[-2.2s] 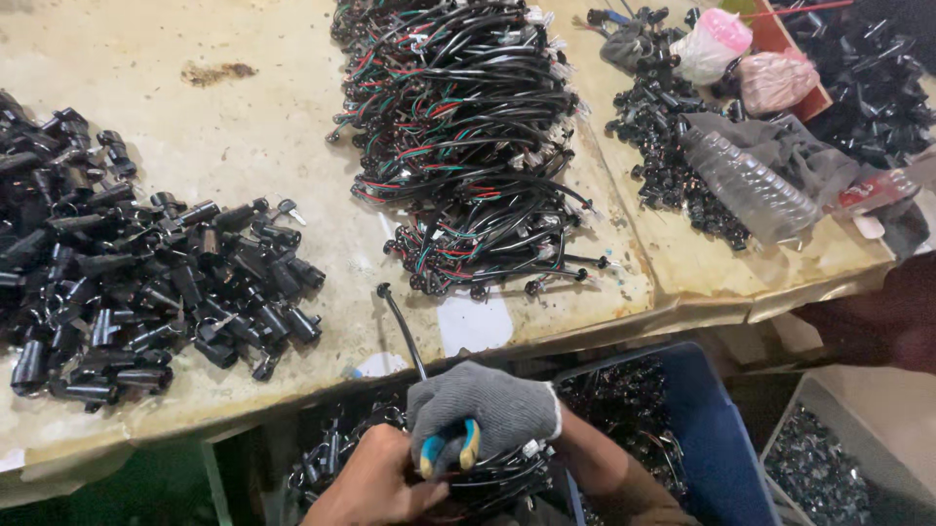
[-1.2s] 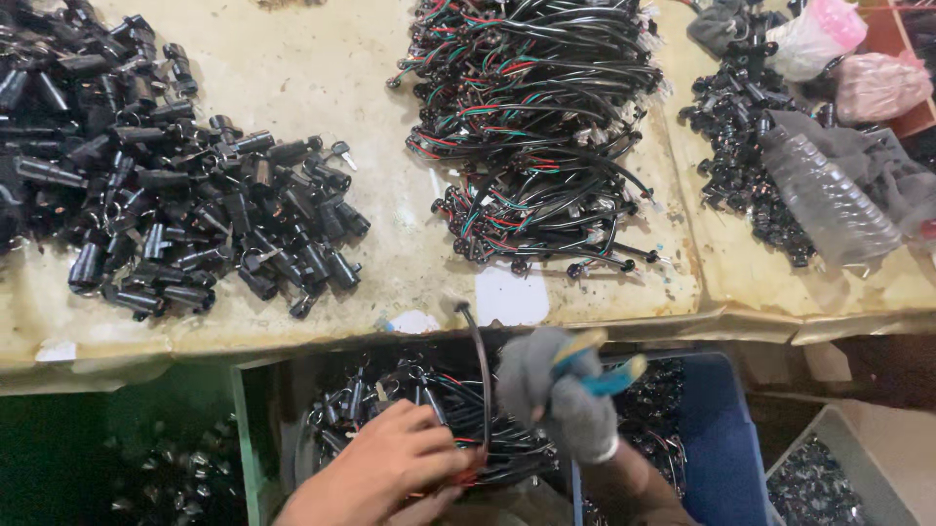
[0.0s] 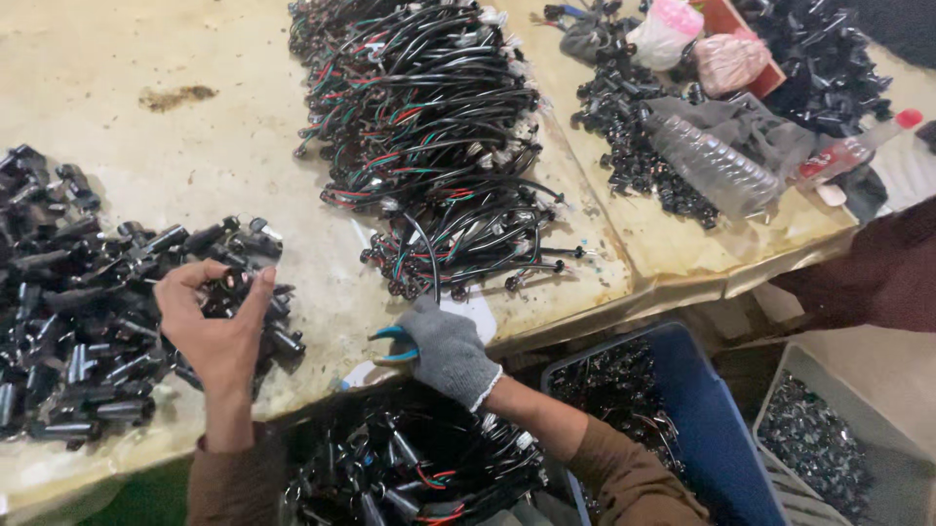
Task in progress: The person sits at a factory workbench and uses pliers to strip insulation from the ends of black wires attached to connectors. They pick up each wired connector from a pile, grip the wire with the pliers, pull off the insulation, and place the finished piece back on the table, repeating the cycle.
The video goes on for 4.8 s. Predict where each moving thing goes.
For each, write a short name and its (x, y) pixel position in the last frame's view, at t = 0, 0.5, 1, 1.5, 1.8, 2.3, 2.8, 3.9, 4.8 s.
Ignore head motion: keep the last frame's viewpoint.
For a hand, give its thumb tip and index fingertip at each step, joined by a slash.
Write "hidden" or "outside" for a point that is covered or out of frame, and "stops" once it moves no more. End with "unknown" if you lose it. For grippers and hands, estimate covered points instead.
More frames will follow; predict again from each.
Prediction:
blue and yellow pliers: (398, 346) (453, 460) (518, 448) (552, 474) (514, 460) (467, 199) (453, 234) (426, 193) (399, 266)
black wire harness: (430, 251) (372, 357) (371, 395) (413, 430) (402, 414) (465, 460) hidden hidden hidden
black key lock barrel: (231, 283) (398, 484) (414, 481) (450, 520) (436, 495) outside hidden hidden hidden
black wire harness: hidden hidden hidden hidden hidden hidden (475, 192) (479, 180) (439, 216)
left hand: (273, 279)/(240, 277) (427, 479)/(425, 458) (435, 482)/(424, 449) outside/(462, 487) (454, 492)/(443, 464) outside/(423, 497) (298, 384)/(289, 356) (322, 396)/(317, 378) (305, 402)/(307, 379)
right hand: (407, 360)/(405, 341) (430, 477)/(417, 454) (452, 504)/(450, 484) outside (508, 491)/(489, 484) (442, 219)/(450, 213) (427, 248)/(439, 246) (409, 212)/(418, 204) (396, 271)/(387, 254)

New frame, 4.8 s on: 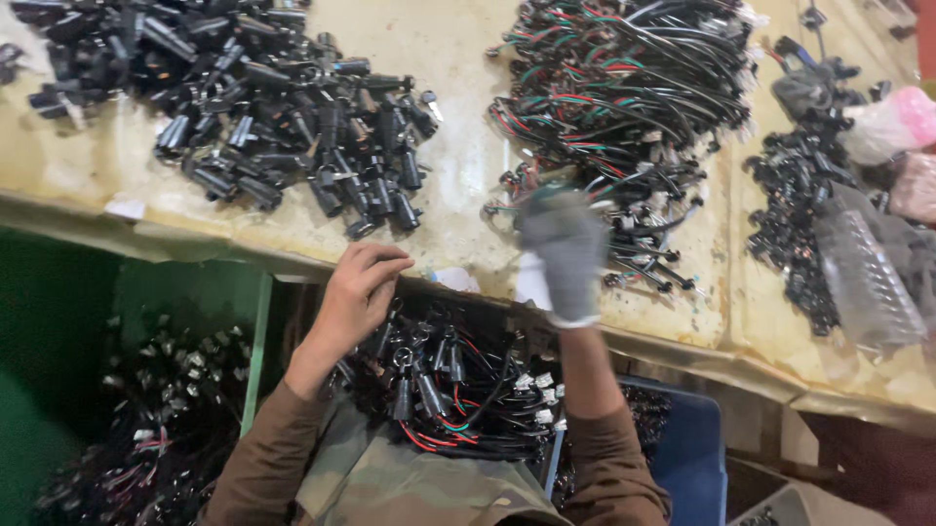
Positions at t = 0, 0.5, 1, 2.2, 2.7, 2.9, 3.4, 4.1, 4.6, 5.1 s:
blue and yellow pliers: (547, 207) (497, 261) (497, 276) (606, 446) (587, 309) (780, 411) (687, 347) (619, 338) (508, 277) (533, 384)
black wire harness: (614, 183) (611, 202) (547, 195) (508, 310) (500, 357) (520, 432) hidden hidden hidden hidden
black key lock barrel: hidden (424, 193) (455, 312) (478, 416) (392, 433) (427, 433) hidden hidden hidden hidden
black wire harness: hidden hidden hidden (562, 258) (581, 272) (755, 345) (671, 333) (563, 318) (552, 247) (529, 276)
black key lock barrel: hidden hidden hidden hidden hidden hidden hidden (447, 159) (484, 302) (473, 371)
left hand: (396, 277)/(410, 259) (416, 209)/(431, 185) (471, 325)/(483, 297) (497, 430)/(501, 390) (430, 430)/(467, 418) (430, 455)/(471, 449) (422, 185)/(452, 162) (467, 174)/(452, 139) (503, 339)/(494, 287) (496, 397)/(498, 368)
right hand: (541, 210)/(543, 191) (486, 271)/(498, 252) (487, 281)/(496, 259) (513, 432)/(523, 436) (582, 309)/(596, 293) (769, 372)/(783, 372) (653, 320)/(672, 315) (566, 317)/(583, 305) (497, 293)/(506, 259) (517, 389)/(510, 368)

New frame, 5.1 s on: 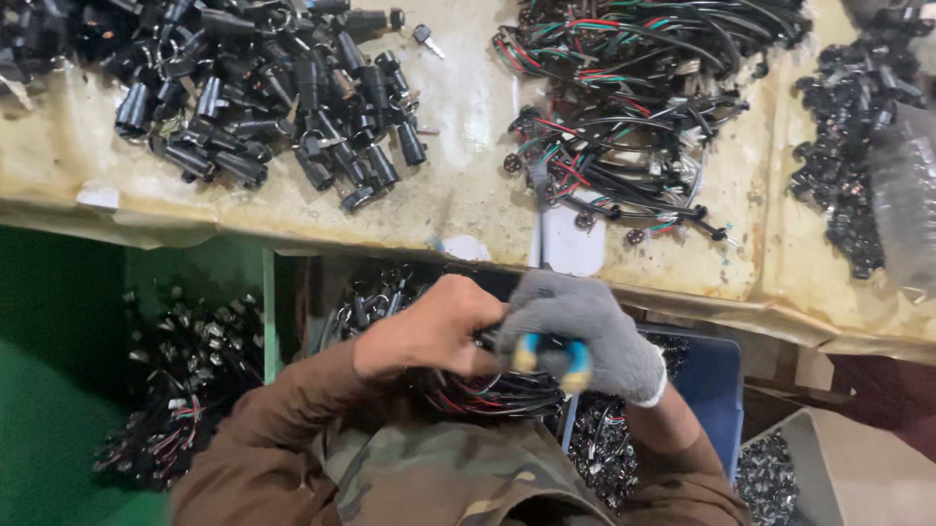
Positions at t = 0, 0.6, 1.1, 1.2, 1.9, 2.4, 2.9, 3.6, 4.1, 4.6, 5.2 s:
blue and yellow pliers: (551, 358) (655, 427) (666, 208) (585, 103) (508, 238) (605, 267) (544, 351) (629, 352) (630, 242) (630, 192) (513, 233)
black wire harness: (544, 241) (529, 285) (515, 401) (526, 426) hidden hidden hidden hidden hidden hidden hidden
black key lock barrel: (487, 339) (510, 400) (414, 405) (434, 399) hidden hidden hidden hidden hidden hidden hidden
black wire harness: hidden hidden hidden hidden (599, 186) (570, 229) (552, 248) (547, 255) (525, 281) (515, 413) hidden
black key lock barrel: (409, 142) (409, 142) (409, 142) (409, 142) (421, 136) (471, 278) (487, 336) (468, 324) (416, 302) (445, 408) hidden
black wire harness: hidden hidden hidden hidden hidden hidden (545, 243) (545, 243) (529, 236) (582, 189) (623, 204)
black key lock barrel: (371, 22) (371, 22) (371, 22) (371, 22) (371, 22) (371, 22) (371, 22) (371, 22) (371, 22) (371, 22) (421, 26)
left hand: (511, 366)/(513, 335) (516, 419)/(519, 385) (462, 448)/(479, 431) (448, 447)/(485, 424) (433, 157)/(417, 130) (504, 300)/(497, 275) (504, 361)/(507, 330) (486, 344)/(497, 303) (469, 310)/(476, 292) (444, 433)/(489, 421) (414, 108)/(429, 91)
right hand: (534, 364)/(525, 342) (623, 430)/(604, 427) (619, 176)/(608, 209) (561, 115)/(583, 113) (521, 253)/(511, 213) (556, 260)/(573, 252) (517, 333)/(520, 327) (557, 323)/(573, 325) (589, 248)/(598, 236) (621, 192)/(632, 169) (504, 243)/(518, 206)

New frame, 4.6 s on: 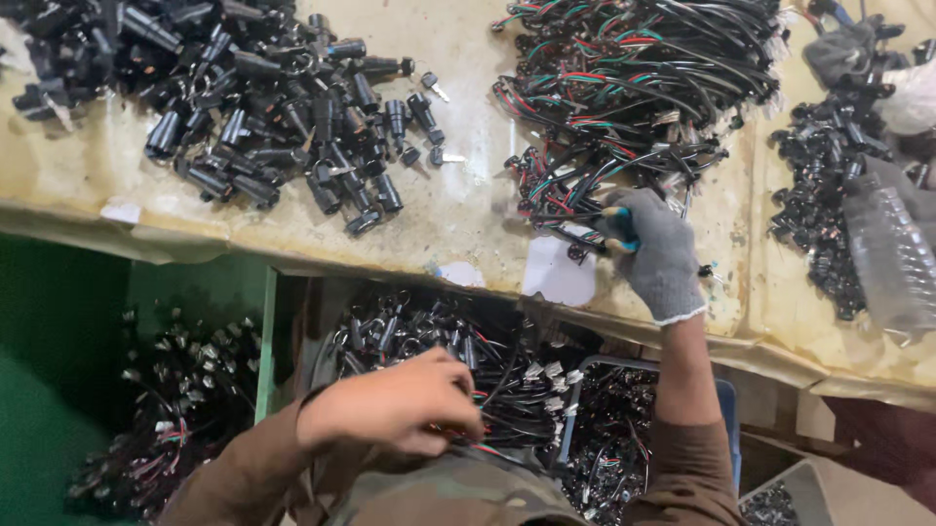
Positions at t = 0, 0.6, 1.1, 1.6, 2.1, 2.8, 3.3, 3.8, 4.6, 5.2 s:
blue and yellow pliers: (619, 229) (508, 265) (515, 273) (544, 355) (645, 428) (665, 217) (721, 251) (496, 255) (565, 384) (654, 369)
black wire harness: (570, 222) (608, 238) (591, 233) (469, 252) (522, 297) (513, 420) hidden hidden hidden hidden
black key lock barrel: (421, 113) (422, 112) (476, 279) (483, 362) (503, 426) (447, 381) hidden hidden hidden hidden
black wire harness: hidden hidden hidden hidden hidden (650, 211) (650, 231) (580, 216) (481, 260) (504, 310)
black key lock barrel: (383, 67) (430, 77) (473, 136) (473, 136) (473, 136) (473, 136) (466, 158) (450, 284) (474, 358) (473, 403)
left hand: (434, 456)/(479, 445) (421, 148)/(435, 133) (472, 286)/(494, 273) (498, 385)/(499, 358) (525, 449)/(519, 421) (453, 396)/(498, 373) (469, 177)/(464, 150) (469, 322)/(456, 274) (491, 375)/(479, 355) (485, 436)/(481, 410)
right hand: (610, 230)/(619, 209) (500, 275)/(514, 240) (514, 273)/(518, 254) (497, 349)/(501, 335) (610, 458)/(588, 450) (610, 197)/(621, 204) (660, 222)/(655, 218) (488, 271)/(501, 239) (518, 375)/(527, 362) (609, 393)/(590, 390)

